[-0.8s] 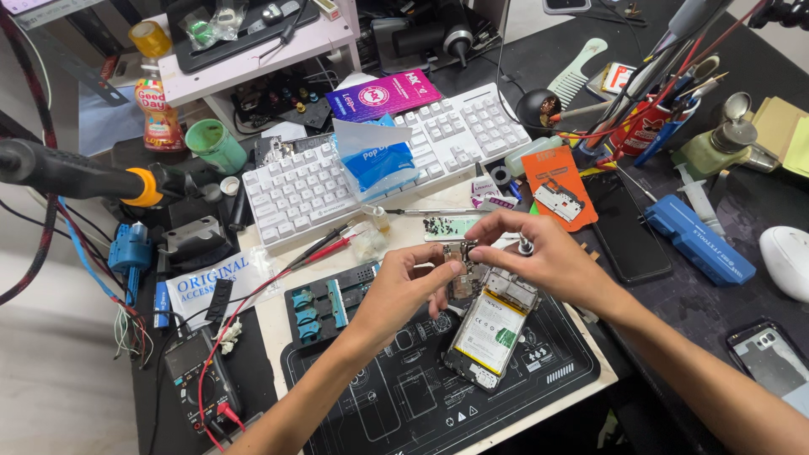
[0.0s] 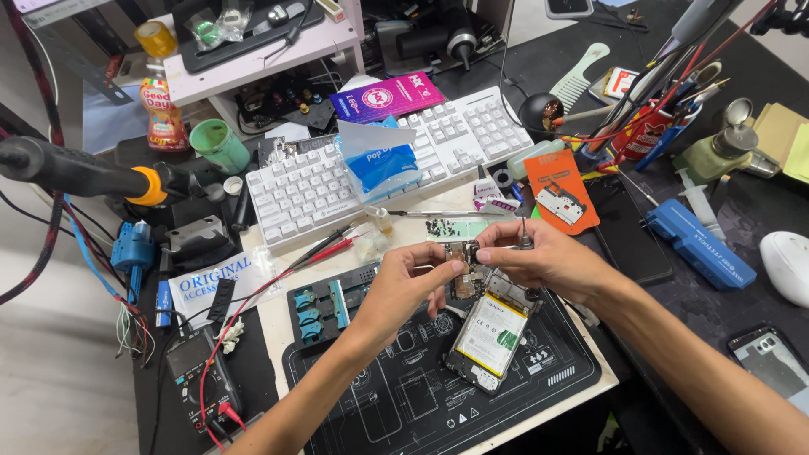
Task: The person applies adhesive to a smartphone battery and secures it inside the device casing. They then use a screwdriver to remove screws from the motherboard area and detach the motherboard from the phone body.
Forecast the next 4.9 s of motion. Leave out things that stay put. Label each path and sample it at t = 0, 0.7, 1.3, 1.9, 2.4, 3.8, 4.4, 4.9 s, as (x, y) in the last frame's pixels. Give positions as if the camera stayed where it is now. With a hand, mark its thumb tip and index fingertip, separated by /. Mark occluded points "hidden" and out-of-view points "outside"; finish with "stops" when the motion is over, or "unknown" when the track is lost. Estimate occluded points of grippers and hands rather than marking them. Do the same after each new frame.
slim precision screwdriver: (525, 238) (519, 257) (530, 254) (542, 243) (570, 211) (539, 198) (579, 184) (529, 212)
tiny black camera module: (473, 250) (466, 250) (467, 250) (479, 241) (504, 207) (504, 200) (527, 181) (497, 210)
left hand: (459, 265)/(457, 273) (454, 262)/(459, 265) (453, 261)/(461, 262) (453, 261)/(461, 264) stops
right hand: (486, 255)/(482, 254) (470, 261)/(468, 247) (478, 259)/(482, 248) (487, 248)/(490, 236) (516, 214)/(512, 203) (509, 200)/(506, 188) (542, 185)/(537, 172) (504, 213)/(497, 206)

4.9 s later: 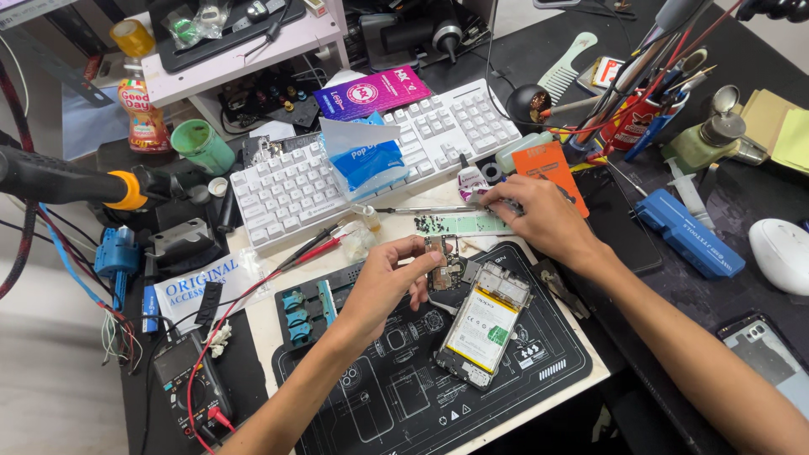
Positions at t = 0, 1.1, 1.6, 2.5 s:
small phone motherboard: (444, 262) (433, 246) (434, 252) (444, 256)
slim precision screwdriver: (517, 207) (524, 234) hidden hidden
left hand: (437, 254)/(443, 260) (430, 250)/(432, 237) (441, 261)/(449, 248) (445, 269)/(453, 253)
right hand: (493, 209)/(486, 202) (474, 234)/(468, 218) (458, 271)/(455, 255) (458, 278)/(461, 261)

